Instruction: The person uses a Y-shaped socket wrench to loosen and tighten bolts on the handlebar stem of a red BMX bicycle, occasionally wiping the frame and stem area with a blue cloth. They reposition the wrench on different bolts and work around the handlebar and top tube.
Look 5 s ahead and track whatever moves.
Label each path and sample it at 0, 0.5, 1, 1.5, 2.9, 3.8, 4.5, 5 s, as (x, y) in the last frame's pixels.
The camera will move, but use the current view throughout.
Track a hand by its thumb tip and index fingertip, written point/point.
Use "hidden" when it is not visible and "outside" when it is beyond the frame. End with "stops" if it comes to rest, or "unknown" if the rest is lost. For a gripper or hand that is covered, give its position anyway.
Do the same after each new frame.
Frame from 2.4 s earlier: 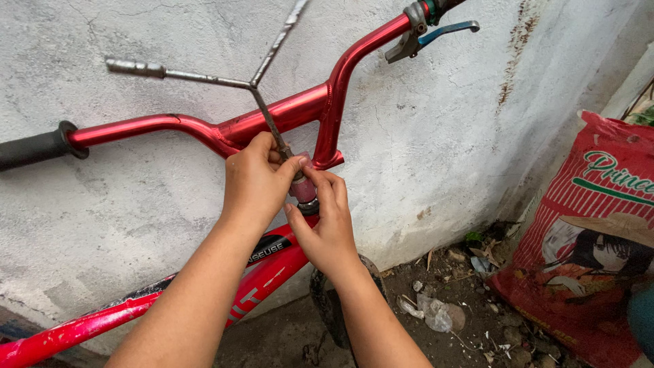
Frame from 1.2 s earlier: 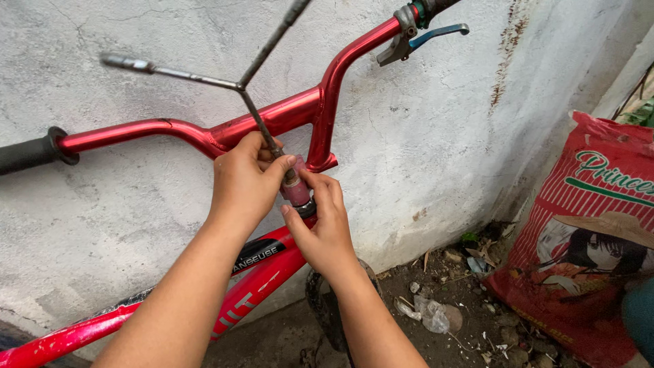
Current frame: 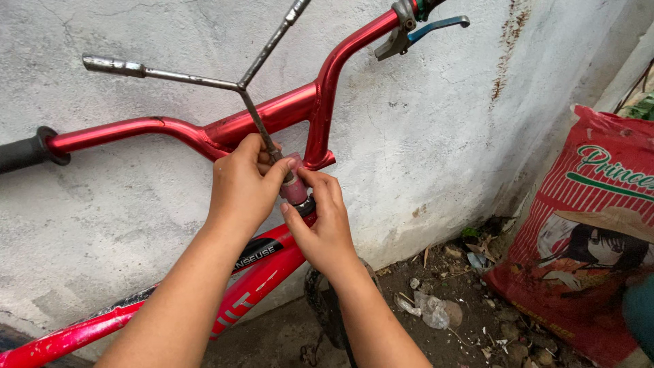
Y-shaped metal socket wrench: (242, 88) (245, 91) (212, 90) (235, 92) (372, 144) (390, 158) (416, 149) (434, 122)
left hand: (290, 160)/(275, 153) (284, 163)/(280, 147) (278, 150)/(264, 145) (287, 162)/(273, 153) (322, 199)/(322, 177) (325, 201)/(320, 176) (323, 180)/(319, 160) (330, 152)/(321, 106)
right hand: (285, 207)/(299, 168) (285, 208)/(300, 170) (286, 209)/(300, 171) (286, 209)/(298, 171) (336, 177)/(329, 161) (348, 179)/(343, 170) (368, 164)/(365, 156) (381, 139)/(380, 131)

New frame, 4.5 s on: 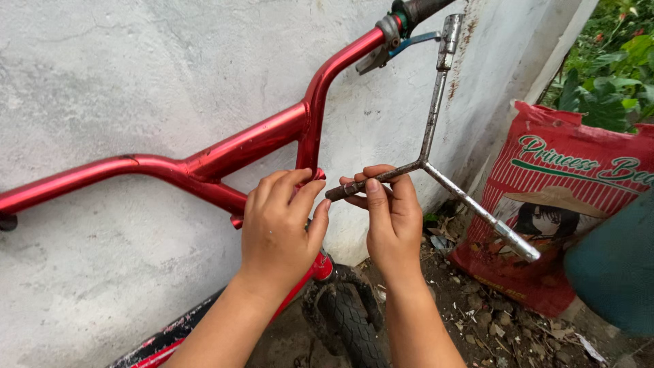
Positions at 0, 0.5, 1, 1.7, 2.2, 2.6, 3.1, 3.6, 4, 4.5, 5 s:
Y-shaped metal socket wrench: (422, 163) (440, 135) (501, 51) (475, 27) (479, 39) (466, 40) (447, 57) (455, 70) (452, 73) (461, 78) (444, 121)
left hand: (328, 204)/(321, 182) (330, 171)/(317, 123) (324, 168)/(306, 117) (313, 169)/(296, 114) (310, 166)/(294, 115) (305, 168)/(292, 116) (300, 167)/(291, 117) (296, 167)/(287, 117) stops
right hand: (373, 182)/(367, 172) (386, 154)/(382, 145) (434, 62)/(434, 54) (420, 31)/(421, 27) (417, 32)/(431, 35) (405, 29)/(418, 37) (397, 36)/(404, 46) (405, 41)/(410, 58) (402, 43)/(408, 58) (407, 51)/(411, 68) (384, 102)/(390, 113)

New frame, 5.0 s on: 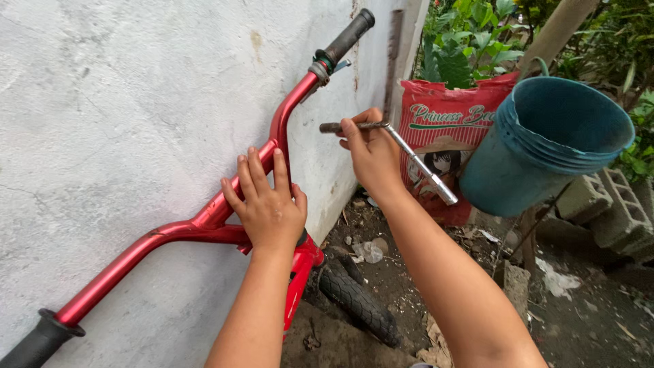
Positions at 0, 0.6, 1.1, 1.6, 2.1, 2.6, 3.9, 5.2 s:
Y-shaped metal socket wrench: (387, 125) (365, 163) (352, 184) (352, 195) (352, 218) (348, 236) (346, 253) (340, 297)
left hand: (291, 186)/(275, 151) (291, 188)/(274, 150) (289, 186)/(275, 151) (291, 181)/(278, 150) (293, 191)/(283, 167) (300, 217)/(285, 190) (313, 258)/(284, 238) (323, 340)/(317, 317)
right hand: (346, 123)/(350, 128) (329, 166)/(338, 171) (322, 191)/(332, 194) (329, 209)/(340, 210) (333, 239)/(342, 238) (332, 259)/(341, 259) (333, 279)/(340, 278) (337, 323)/(339, 316)

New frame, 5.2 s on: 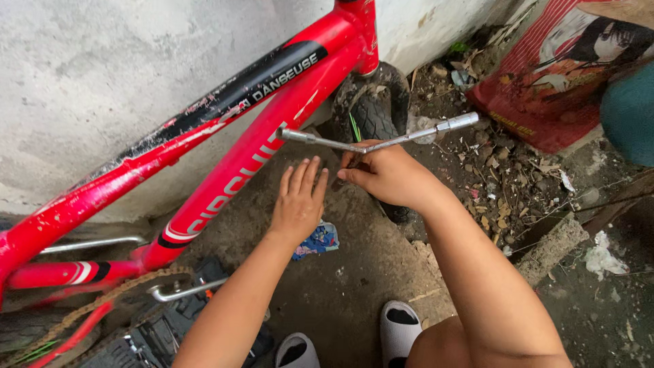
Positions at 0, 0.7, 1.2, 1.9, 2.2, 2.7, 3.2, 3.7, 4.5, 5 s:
Y-shaped metal socket wrench: (363, 150) (347, 170) (345, 179) (354, 173) (374, 155) (388, 134) (409, 115) (428, 95) (425, 77) (442, 78)
blue patterned cloth: (316, 239) (316, 239) (315, 234) (318, 230) (336, 218) (364, 193) (406, 170) (283, 49) outside (288, 11)
left hand: (318, 197)/(323, 169) (317, 220)/(313, 200) (316, 242)/(311, 230) (314, 235)/(311, 225) (328, 219)/(321, 213) (339, 185)/(332, 183) (319, 150)/(310, 149) (245, 94)/(222, 94) (330, 95)/(329, 15) (273, 118)/(263, 54)
right hand: (342, 177)/(349, 172) (331, 191)/(336, 186) (332, 199)/(335, 191) (341, 193)/(342, 182) (355, 179)/(359, 172) (365, 161)/(370, 155) (377, 145)/(382, 137) (384, 125)/(391, 132) (368, 94)/(374, 100) (381, 82)/(384, 89)

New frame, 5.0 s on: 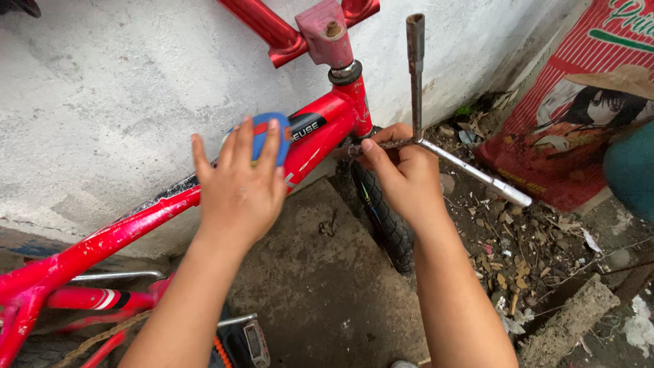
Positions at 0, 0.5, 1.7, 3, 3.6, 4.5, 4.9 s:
Y-shaped metal socket wrench: (418, 140) (423, 141) (450, 134) (434, 143) (433, 145) (452, 149) (445, 152)
blue patterned cloth: (266, 138) (296, 118) (354, 78) (312, 99) (290, 72) (308, 92) (321, 111)
left hand: (279, 171)/(272, 123) (297, 148)/(305, 107) (355, 143)/(369, 108) (306, 100)/(294, 66) (280, 74)/(266, 37) (311, 107)/(303, 79) (334, 138)/(316, 101)
right hand: (367, 143)/(371, 148) (373, 140)/(375, 145) (404, 132)/(408, 138) (387, 136)/(389, 139) (387, 137)/(389, 139) (400, 133)/(396, 135) (393, 137)/(390, 139)

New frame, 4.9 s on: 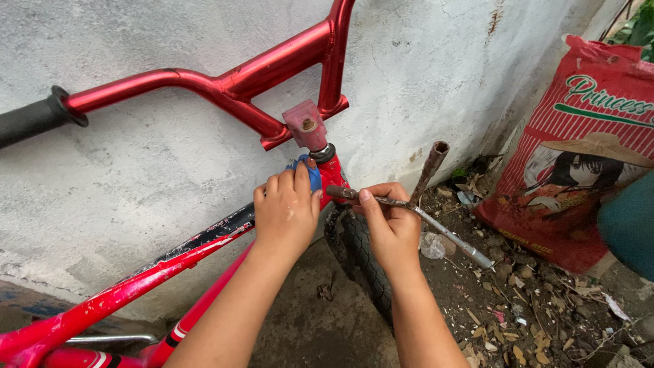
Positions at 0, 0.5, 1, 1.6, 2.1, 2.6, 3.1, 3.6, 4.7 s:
Y-shaped metal socket wrench: (413, 206) (404, 210) (395, 211) (400, 209) (408, 209) (420, 182) (397, 84) (333, 56) (273, 50)
blue patterned cloth: (307, 173) (271, 199) (232, 219) (275, 196) (306, 179) (306, 180) (303, 179) (300, 180) (306, 177)
left hand: (319, 195)/(302, 165) (278, 221)/(262, 188) (241, 239)/(221, 213) (283, 217)/(265, 182) (315, 198)/(301, 162) (314, 200)/(301, 164) (311, 201)/(298, 163) (311, 201)/(297, 164) (315, 192)/(301, 159)
right hand: (366, 195)/(365, 196) (356, 198)/(355, 197) (347, 200)/(349, 199) (352, 198)/(353, 200) (360, 198)/(358, 201) (365, 175)/(362, 177) (337, 88)/(333, 94) (300, 77)/(309, 92) (291, 91)/(288, 88)

